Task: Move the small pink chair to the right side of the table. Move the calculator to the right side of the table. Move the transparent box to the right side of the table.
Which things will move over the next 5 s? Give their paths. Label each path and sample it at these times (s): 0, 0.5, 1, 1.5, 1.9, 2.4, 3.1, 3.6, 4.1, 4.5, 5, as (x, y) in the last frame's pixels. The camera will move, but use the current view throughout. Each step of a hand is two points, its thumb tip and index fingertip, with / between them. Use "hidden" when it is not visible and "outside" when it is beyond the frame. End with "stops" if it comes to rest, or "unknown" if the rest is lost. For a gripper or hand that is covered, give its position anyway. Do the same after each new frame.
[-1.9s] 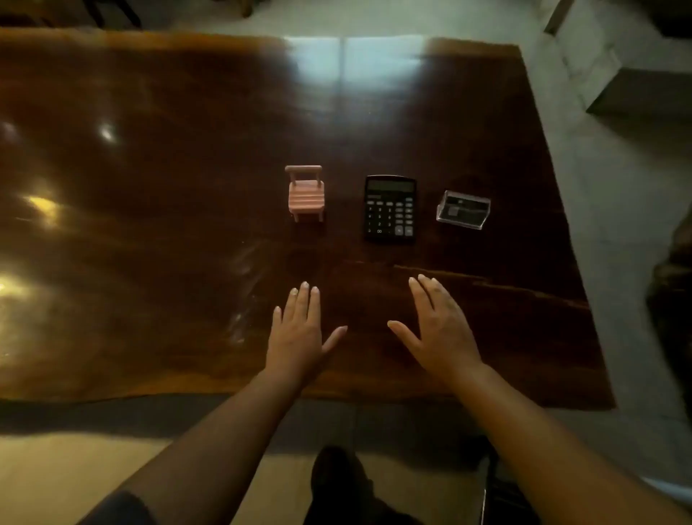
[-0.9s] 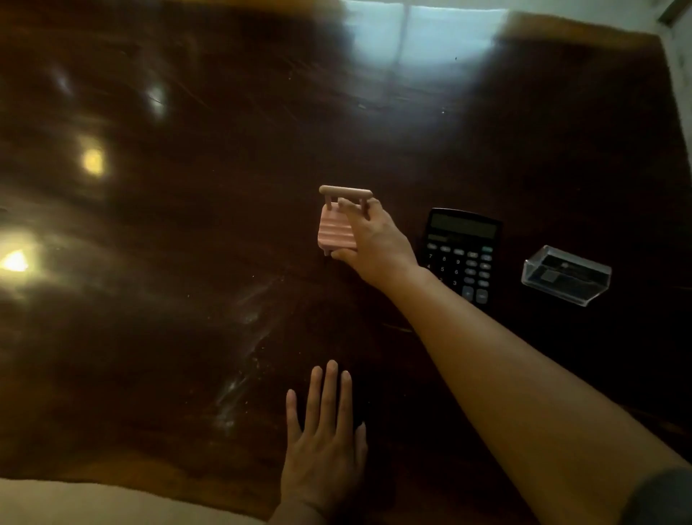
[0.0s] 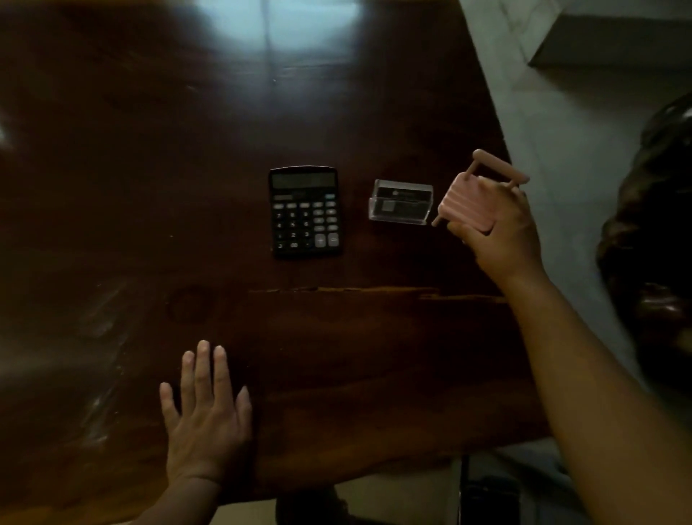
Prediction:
small pink chair: (475, 197) (489, 219) stops
black calculator: (305, 211) (305, 211) (305, 211) (311, 211) (336, 260) (487, 326) (499, 313) (509, 319) stops
transparent box: (401, 202) (401, 202) (401, 202) (401, 202) (401, 202) (401, 202) (401, 202) (390, 198) (372, 279) (468, 393) (527, 391)
right hand: (450, 223)/(479, 178) (469, 245)/(493, 199) (335, 271)/(351, 231) (280, 175)/(289, 168) (316, 209)/(321, 204) (503, 277)/(517, 285) (520, 277)/(531, 267) (359, 209)/(381, 174) (343, 288)/(354, 253) (440, 399)/(460, 357) (497, 391)/(524, 357)

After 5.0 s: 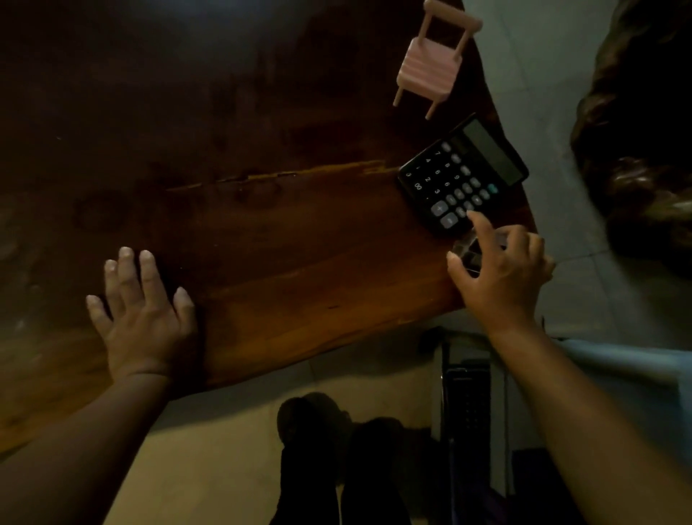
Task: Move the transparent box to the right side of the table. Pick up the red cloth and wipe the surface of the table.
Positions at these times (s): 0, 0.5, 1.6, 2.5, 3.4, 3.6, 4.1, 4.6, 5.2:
left hand: (181, 289)/(144, 256) (181, 284)/(145, 250) outside outside outside outside outside outside outside
right hand: (453, 255)/(478, 215) (436, 252)/(488, 191) outside/(260, 451) outside outside outside outside outside outside

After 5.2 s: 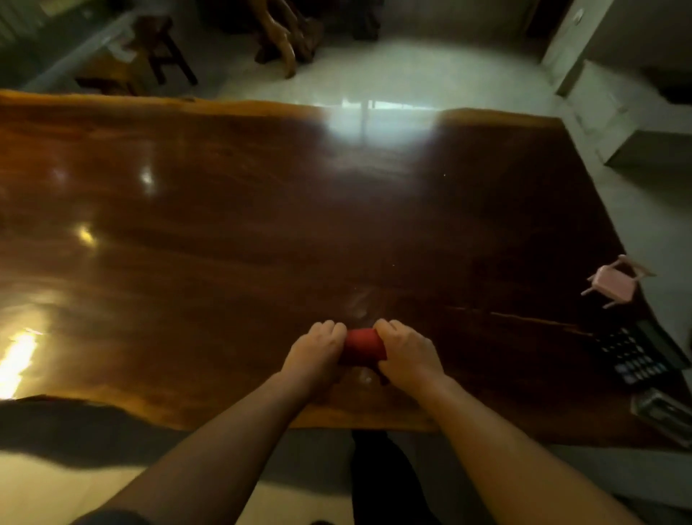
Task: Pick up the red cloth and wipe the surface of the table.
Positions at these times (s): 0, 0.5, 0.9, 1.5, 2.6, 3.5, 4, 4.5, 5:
red cloth: (363, 346) (357, 227) (349, 227) (347, 388) (403, 229) (420, 362) (446, 395) (482, 247) (498, 234)
left hand: (341, 366)/(347, 339) (340, 245)/(341, 229) (341, 246)/(344, 225) (339, 433)/(351, 382) (389, 251)/(392, 228) (410, 393)/(418, 355) (421, 414)/(435, 381) (461, 269)/(462, 246) (480, 260)/(480, 229)
right hand: (379, 362)/(374, 338) (370, 243)/(364, 227) (361, 247)/(354, 228) (362, 414)/(352, 382) (413, 245)/(405, 229) (431, 391)/(422, 356) (445, 414)/(438, 385) (489, 257)/(475, 249) (498, 257)/(495, 236)

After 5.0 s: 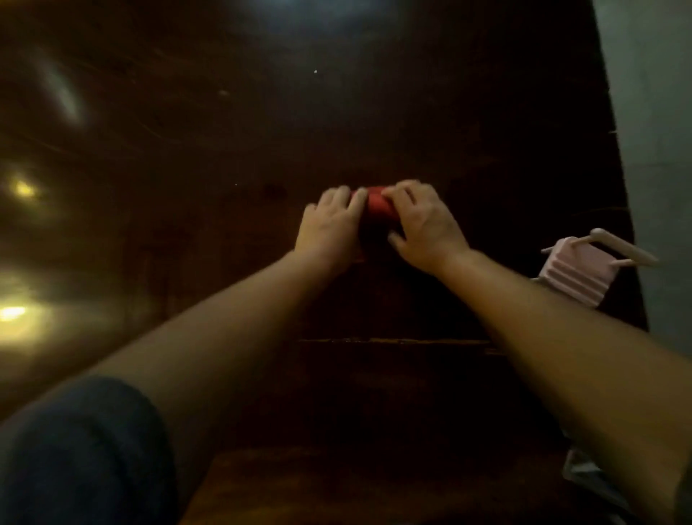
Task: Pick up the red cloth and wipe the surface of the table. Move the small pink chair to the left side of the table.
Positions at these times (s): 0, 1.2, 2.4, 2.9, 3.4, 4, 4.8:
red cloth: (375, 210) (442, 395) (391, 427) (182, 485) (110, 506) stops
left hand: (364, 245)/(363, 187) (424, 436)/(434, 383) (364, 472)/(372, 420) outside/(143, 478) outside/(149, 481) outside/(209, 490) (313, 480)/(291, 426)
right hand: (392, 237)/(390, 195) (461, 420)/(452, 382) (403, 463)/(395, 416) (181, 515)/(165, 480) (163, 520)/(172, 468) outside/(404, 463) (465, 465)/(485, 391)

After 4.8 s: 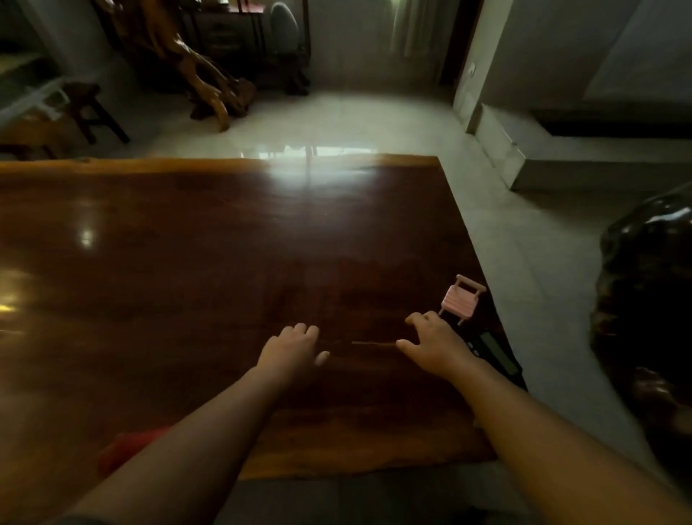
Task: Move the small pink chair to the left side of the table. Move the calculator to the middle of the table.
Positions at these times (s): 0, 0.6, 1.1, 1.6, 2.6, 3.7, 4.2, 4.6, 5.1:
small pink chair: (461, 300) (460, 298) (395, 284) (253, 285) stops
black calculator: (493, 357) (493, 357) (493, 357) (493, 357) (483, 371) (342, 294) stops
transparent box: (501, 424) (501, 424) (501, 424) (501, 424) (501, 424) (501, 424) (501, 424) (501, 424) (471, 388)
left hand: (329, 350)/(317, 334) (320, 377)/(308, 351) (320, 385)/(308, 357) (323, 393)/(309, 365) (319, 377)/(306, 352) (321, 387)/(307, 356) (319, 378)/(307, 352) stops
right hand: (398, 340)/(407, 316) (445, 319)/(458, 288) (382, 293)/(389, 272) (252, 303)/(259, 270) (479, 335)/(496, 329) (329, 269)/(330, 254) (435, 363)/(454, 343) (459, 405)/(488, 389) (446, 381)/(462, 367)

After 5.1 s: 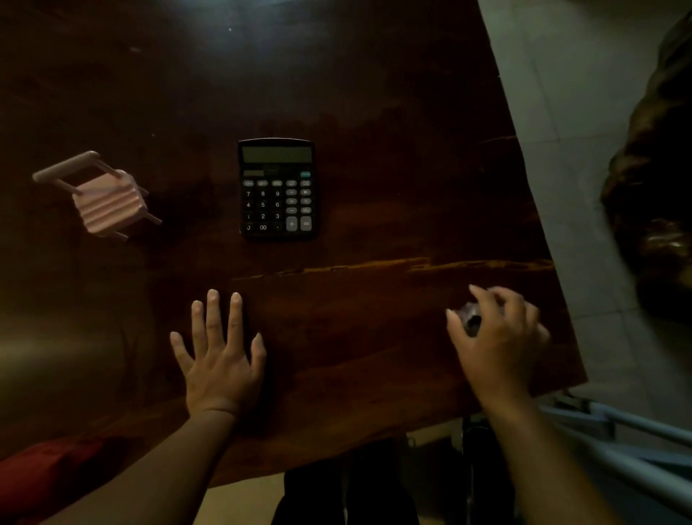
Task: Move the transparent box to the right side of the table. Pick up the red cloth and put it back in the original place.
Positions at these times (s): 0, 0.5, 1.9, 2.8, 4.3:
transparent box: (487, 319) (390, 161) (399, 175) (399, 175) hidden
red cloth: (52, 474) (52, 474) (52, 474) (65, 473) outside
left hand: (256, 337)/(233, 298) (258, 337)/(234, 298) (218, 474)/(185, 390) outside outside
right hand: (450, 314)/(475, 289) (360, 167)/(384, 153) (327, 459)/(351, 366) (51, 519)/(34, 433) outside

